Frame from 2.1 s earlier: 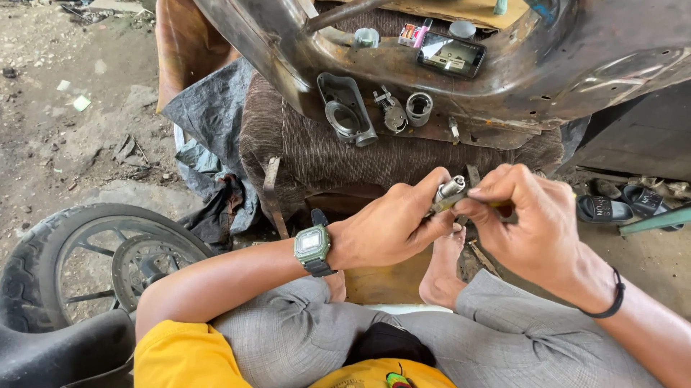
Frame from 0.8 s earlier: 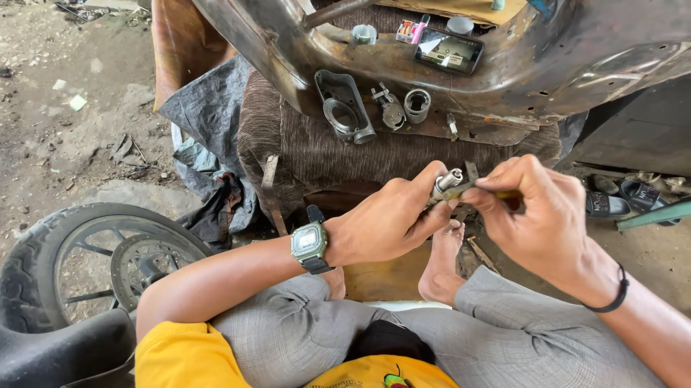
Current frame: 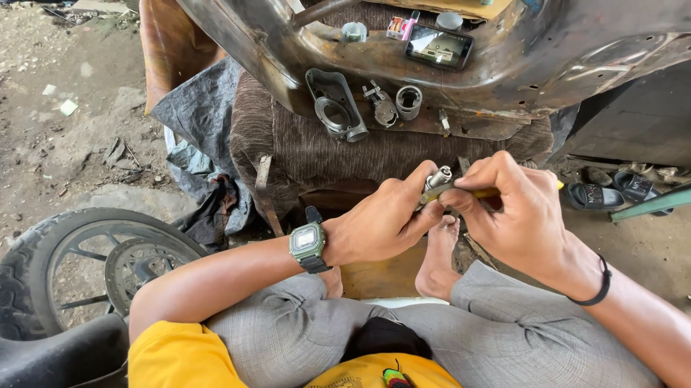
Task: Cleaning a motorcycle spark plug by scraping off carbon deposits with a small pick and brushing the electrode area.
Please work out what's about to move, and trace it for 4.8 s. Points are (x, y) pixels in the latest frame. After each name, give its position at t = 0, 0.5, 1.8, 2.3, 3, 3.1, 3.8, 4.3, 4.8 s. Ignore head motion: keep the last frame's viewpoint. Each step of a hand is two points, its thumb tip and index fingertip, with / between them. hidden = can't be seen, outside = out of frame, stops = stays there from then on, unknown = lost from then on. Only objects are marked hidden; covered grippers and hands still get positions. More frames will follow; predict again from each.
metal spark plug: (438, 179) (434, 176) (422, 166) (432, 179) (433, 189) (434, 182) (435, 159) (431, 165) (424, 169)
small yellow-handled brush: (475, 192) (485, 183) (486, 163) (471, 184) (482, 180) (486, 175) (492, 163) (488, 177) (643, 92)
left hand: (441, 201)/(432, 195) (441, 197)/(426, 195) (435, 188)/(431, 198) (437, 194)/(431, 211) (442, 203)/(425, 217) (441, 198)/(440, 204) (442, 177)/(436, 187) (433, 176)/(427, 189) (435, 184)/(422, 199)
right hand: (452, 184)/(472, 182) (463, 175)/(484, 175) (461, 165)/(482, 170) (452, 182)/(472, 178) (447, 182)/(435, 167) (450, 178)/(442, 162) (462, 162)/(483, 152) (459, 167)/(481, 170) (671, 124)/(639, 139)

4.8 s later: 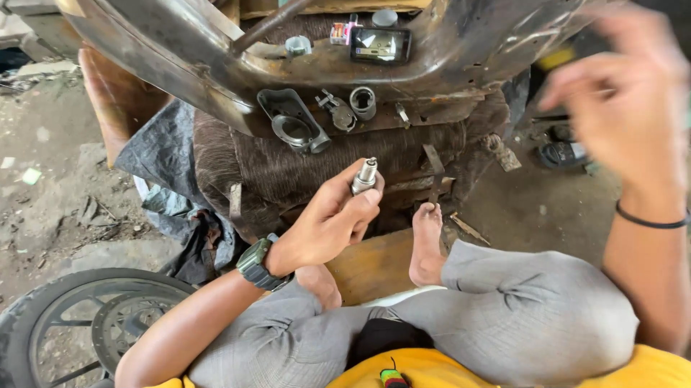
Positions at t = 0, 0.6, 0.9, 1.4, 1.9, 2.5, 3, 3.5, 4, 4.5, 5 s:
metal spark plug: (365, 177) (363, 171) (363, 187) (377, 182) (378, 189) (376, 187) (377, 201) (380, 195) (382, 201) (382, 191) (379, 182)
small yellow-handled brush: (557, 58) (447, 164) (411, 178) (420, 178) (426, 185) (432, 173) (459, 162) (428, 184) (427, 185) (440, 173) (436, 170)
left hand: (377, 190)/(371, 206) (379, 186)/(374, 196) (374, 200)/(376, 208) (385, 198)/(381, 208) (387, 207)/(380, 213) (388, 200)/(378, 208) (392, 212)/(381, 224) (389, 208)/(378, 215) (395, 218)/(387, 227) (396, 213)/(384, 221) (391, 201)/(379, 202)
right hand: (589, 83)/(565, 103) (402, 196)/(377, 115) (381, 188)/(362, 127) (386, 188)/(413, 158) (393, 193)/(422, 169) (400, 187)/(437, 164) (421, 174)/(453, 154) (396, 199)/(420, 169) (397, 203)/(408, 180) (402, 193)/(414, 180) (401, 187)/(425, 171)

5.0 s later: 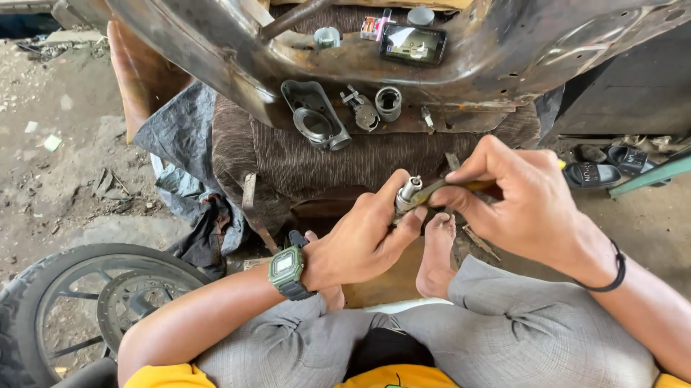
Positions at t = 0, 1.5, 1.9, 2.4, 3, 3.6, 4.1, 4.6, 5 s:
metal spark plug: (408, 191) (406, 174) (407, 174) (410, 179) (408, 179) (421, 182) (422, 171) (418, 161) (410, 157)
small yellow-handled brush: (473, 185) (466, 178) (462, 183) (473, 168) (474, 165) (486, 185) (471, 185) (473, 176) (466, 166)
left hand: (419, 212)/(406, 211) (414, 195)/(402, 189) (414, 194)/(401, 187) (419, 196)/(405, 190) (419, 194)/(415, 207) (424, 204)/(423, 204) (414, 198)/(414, 174) (416, 191)/(414, 168) (412, 184)/(406, 160)
right hand: (432, 199)/(460, 185) (426, 180)/(456, 176) (423, 182)/(454, 177) (438, 160)/(463, 163) (456, 162)/(442, 142) (450, 187)/(468, 179) (440, 183)/(462, 176) (440, 172)/(458, 166) (436, 170)/(451, 150)

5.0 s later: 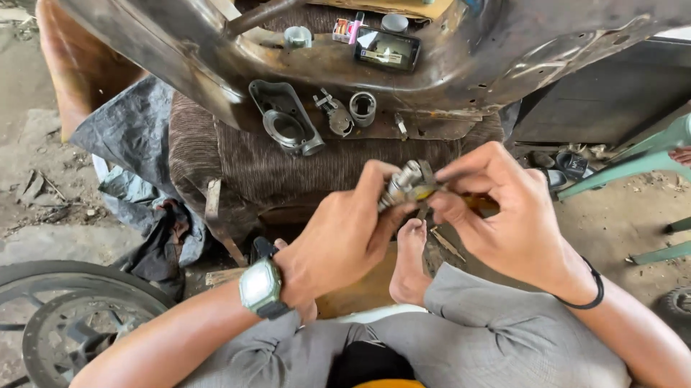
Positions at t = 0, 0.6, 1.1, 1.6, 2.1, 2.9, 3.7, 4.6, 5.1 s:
metal spark plug: (402, 181) (398, 178) (412, 180) (431, 183) (443, 184) (428, 165) (426, 184) (419, 176) (419, 182)
small yellow-handled brush: (462, 194) (462, 190) (461, 202) (478, 210) (493, 206) (505, 187) (508, 185) (487, 190) (492, 176)
left hand: (403, 209)/(398, 184) (413, 199)/(396, 182) (403, 193)/(391, 186) (420, 200)/(432, 183) (429, 200)/(438, 201) (422, 190)/(427, 196) (416, 206)/(422, 211) (404, 185)/(425, 203) (403, 188)/(420, 213)
right hand: (432, 197)/(446, 177) (428, 187)/(419, 162) (424, 193)/(412, 159) (441, 202)/(430, 172) (451, 204)/(441, 171) (469, 190)/(470, 184) (466, 182)/(475, 189) (454, 179)/(459, 194) (462, 164)/(461, 184)

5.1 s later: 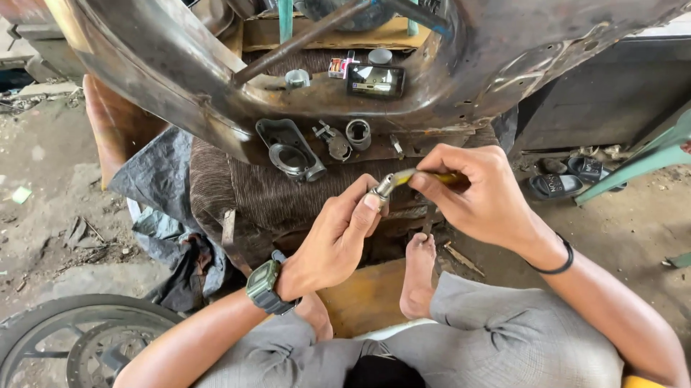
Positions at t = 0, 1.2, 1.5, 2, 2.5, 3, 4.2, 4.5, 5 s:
metal spark plug: (382, 190) (380, 203) (376, 200) (379, 216) (363, 220) (372, 218) (367, 220) (375, 228) (381, 218)
small yellow-handled brush: (441, 178) (443, 201) (456, 199) (434, 224) (438, 204) (439, 194) (434, 215) (430, 214) (462, 192)
left hand: (368, 195)/(389, 217) (378, 202)/(372, 229) (377, 210)/(366, 232) (376, 223)/(368, 241) (367, 222)/(354, 245) (373, 228)/(368, 244) (368, 225)/(360, 241) (376, 230)/(374, 253) (372, 221)/(390, 238)
right hand: (413, 171)/(418, 188) (416, 198)/(426, 196) (423, 202)/(430, 200) (411, 221)/(416, 214) (413, 216)/(425, 212) (418, 210)/(413, 201) (405, 220)/(417, 216) (409, 215)/(411, 206) (448, 206)/(441, 181)

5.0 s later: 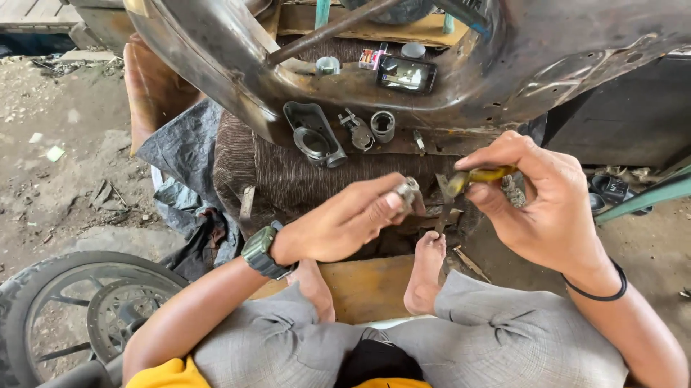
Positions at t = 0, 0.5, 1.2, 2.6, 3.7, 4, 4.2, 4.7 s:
metal spark plug: (405, 192) (449, 127) (392, 209) (386, 207) (386, 220) (384, 221) (381, 220) (391, 221)
small yellow-handled brush: (488, 175) (582, 142) (440, 178) (447, 180) (449, 182) (442, 190) (444, 175) (434, 188)
left hand: (397, 193)/(410, 214) (437, 133)/(442, 154) (383, 203)/(406, 225) (376, 200)/(399, 227) (375, 214)/(396, 242) (373, 214)/(394, 242) (369, 214)/(391, 244) (379, 219)/(400, 245)
right hand: (473, 187)/(468, 164) (555, 150)/(560, 134) (402, 202)/(420, 188) (413, 197)/(431, 185) (416, 205)/(431, 188) (410, 210)/(429, 197) (411, 200)/(428, 186) (405, 214)/(425, 198)

